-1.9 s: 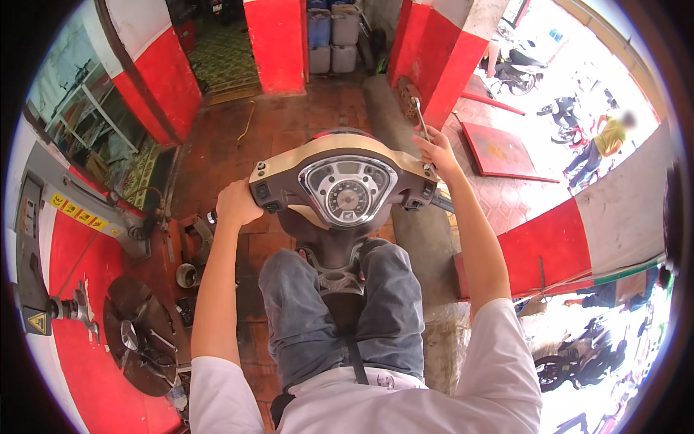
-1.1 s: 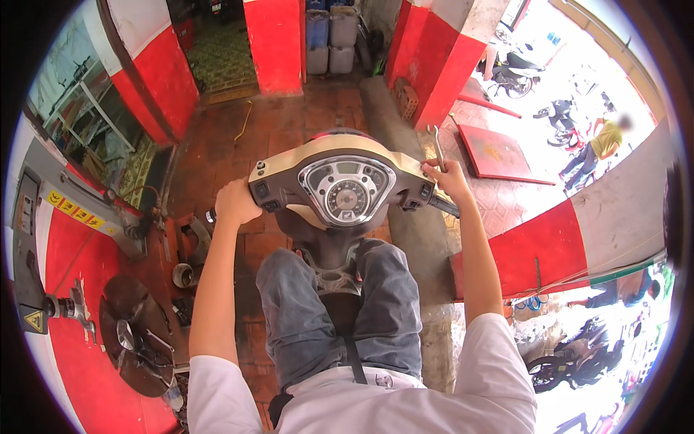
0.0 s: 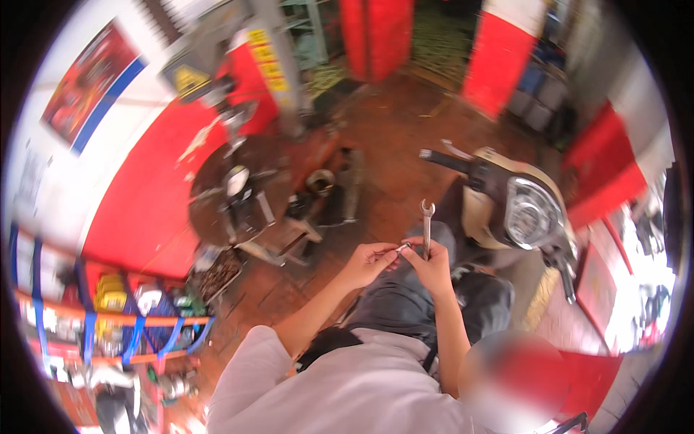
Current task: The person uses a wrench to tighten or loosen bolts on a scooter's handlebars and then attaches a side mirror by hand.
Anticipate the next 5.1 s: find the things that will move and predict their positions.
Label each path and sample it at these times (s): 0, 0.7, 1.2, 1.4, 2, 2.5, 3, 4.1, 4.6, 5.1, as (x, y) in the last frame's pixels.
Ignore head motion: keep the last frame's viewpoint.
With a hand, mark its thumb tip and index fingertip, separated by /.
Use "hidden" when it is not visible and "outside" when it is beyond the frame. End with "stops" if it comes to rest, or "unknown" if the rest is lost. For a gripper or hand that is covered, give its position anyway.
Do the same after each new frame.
large silver combination wrench: (427, 233) (391, 268) (425, 248) (433, 246) (465, 259) (471, 261) (489, 254) (442, 158) (450, 139) (445, 142)
small silver mirror bolt: (401, 248) (308, 232) (263, 223) (263, 223) (263, 223) (263, 223) (263, 223) hidden hidden hidden
left hand: (393, 254)/(400, 248) (264, 225)/(262, 230) (319, 221)/(316, 215) (404, 261)/(423, 237) (430, 254)/(437, 245) (430, 253)/(433, 243) (418, 209)/(425, 227) (422, 130)/(434, 136) (436, 119)/(444, 124) (426, 116)/(430, 127)
right hand: (402, 249)/(402, 243) (393, 260)/(380, 268) (426, 252)/(423, 251) (440, 243)/(426, 242) (480, 258)/(458, 250) (487, 261)/(464, 251) (504, 254)/(488, 251) (547, 188)/(555, 179) (546, 190)/(548, 191) (544, 188)/(548, 191)

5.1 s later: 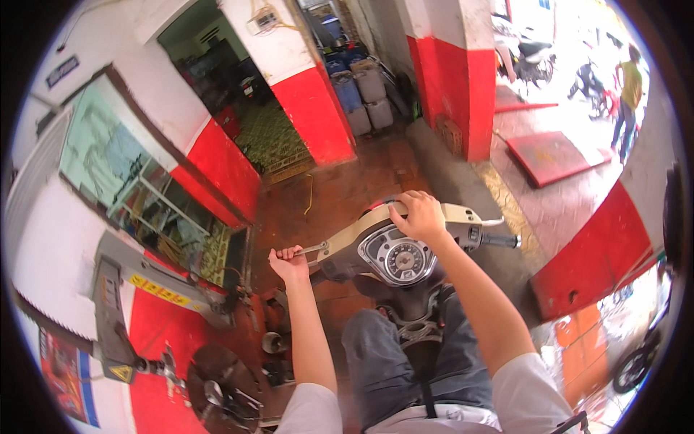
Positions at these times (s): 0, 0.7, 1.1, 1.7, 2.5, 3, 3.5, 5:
left hand: (270, 249)/(278, 256) (282, 253)/(281, 261) (305, 254)/(292, 259) (311, 251)/(296, 257) (311, 263)/(293, 271) (301, 252)/(290, 268) (316, 240)/(295, 247) (305, 253)/(298, 259)
right hand: (393, 209)/(401, 202) (390, 209)/(400, 204) (392, 209)/(402, 203) (314, 295)/(307, 286) (304, 294)/(304, 287) (301, 285)/(301, 278) (304, 286)/(306, 285) (306, 285)/(306, 280)

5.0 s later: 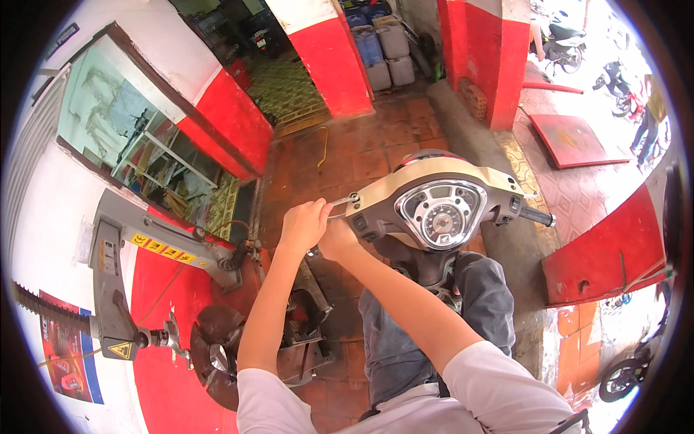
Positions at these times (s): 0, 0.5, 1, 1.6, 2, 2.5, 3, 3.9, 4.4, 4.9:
large silver combination wrench: (326, 206) (328, 213) (336, 224) (382, 202) (393, 187) (379, 166) (322, 200) (383, 198) (365, 163) (311, 216)
left hand: (329, 206)/(320, 212) (332, 210)/(323, 219) (340, 241)/(345, 226) (418, 214)/(405, 191) (407, 206)/(389, 192) (392, 161)/(380, 178) (323, 180)/(319, 200) (403, 210)/(382, 188) (371, 152)/(370, 166) (308, 197)/(309, 210)
right hand: (326, 241)/(326, 236) (331, 254)/(322, 241) (437, 166)/(440, 152) (431, 169)/(437, 161) (432, 170)/(438, 163) (435, 169)/(440, 161) (435, 168)/(441, 162) (435, 169)/(439, 161) (435, 168)/(439, 160) (425, 171)/(432, 162)

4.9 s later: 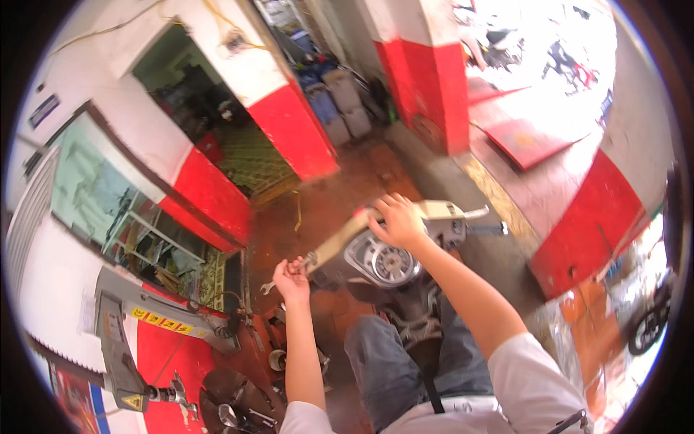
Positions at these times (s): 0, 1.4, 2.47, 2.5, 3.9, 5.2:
large silver combination wrench: (287, 275) (292, 254) (325, 223) (323, 222) (341, 231) (338, 260)
left hand: (282, 259)/(285, 270) (288, 236)/(287, 255) (334, 210)/(327, 229) (328, 208)/(323, 228) (356, 228)/(345, 235) (353, 257)/(333, 253)
right hand: (373, 218)/(379, 209) (382, 210)/(386, 210) (383, 209)/(387, 208) (384, 209)/(388, 207) (383, 211)/(387, 209) (373, 268)/(367, 266)

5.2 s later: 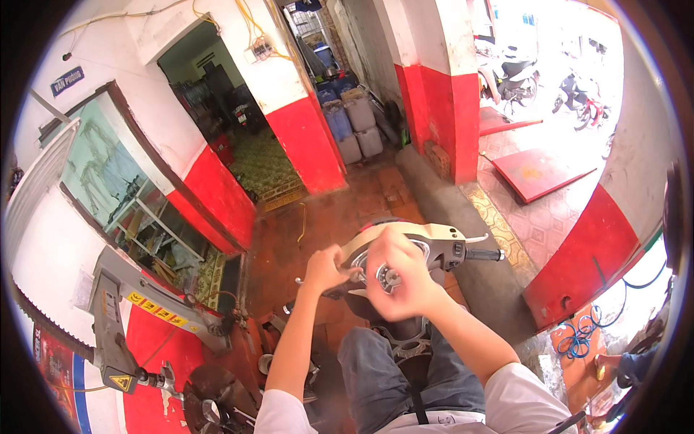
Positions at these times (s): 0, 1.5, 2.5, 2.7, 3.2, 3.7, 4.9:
large silver combination wrench: (342, 271) (341, 272) (301, 285) (322, 288) (341, 245) (297, 262) (327, 236)
left hand: (356, 270)/(337, 264) (359, 269)/(338, 273) (294, 266)/(304, 284) (334, 268)/(328, 279) (353, 247)/(341, 253) (294, 249)/(299, 260) (337, 231)/(331, 240)
right hand: (378, 275)/(374, 271) (379, 230)/(387, 223) stops

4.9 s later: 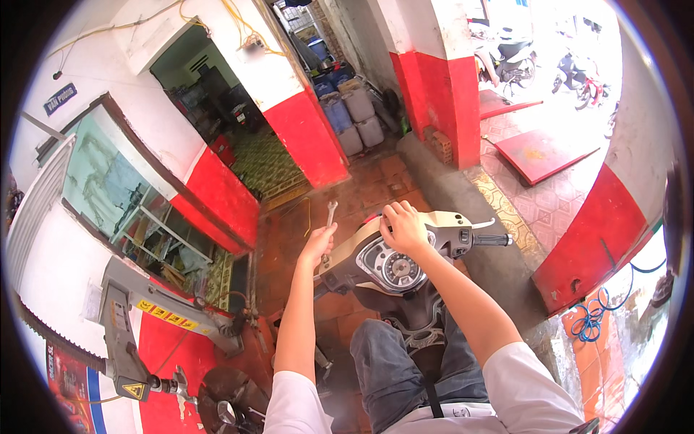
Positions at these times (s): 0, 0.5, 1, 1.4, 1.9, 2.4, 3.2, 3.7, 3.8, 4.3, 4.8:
large silver combination wrench: (329, 230) (298, 273) (306, 258) (297, 267) (299, 264) (270, 299) (297, 395) (309, 387) (310, 386) (319, 388) (306, 379)
small silver mirror bolt: (325, 258) (323, 258) (325, 257) (319, 261) (320, 277) (321, 296) (304, 427) (287, 415) (270, 419) (255, 416) (242, 414)
left hand: (338, 225)/(332, 234) (294, 256)/(298, 273) (297, 237)/(311, 262) (284, 247)/(297, 270) (289, 243)/(300, 266) (249, 282)/(272, 306) (286, 397)/(302, 389) (297, 410)/(299, 405) (276, 414)/(277, 413) (257, 410)/(258, 412) (295, 396)/(312, 397)
right hand: (383, 222)/(389, 218) (384, 221)/(390, 219) (386, 219)/(390, 216) (346, 249)/(341, 238) (325, 258)/(319, 250) (327, 288)/(321, 274) (317, 412)/(314, 409) (322, 407)/(318, 396) (323, 406)/(320, 392) (332, 399)/(331, 387) (316, 388)/(313, 388)

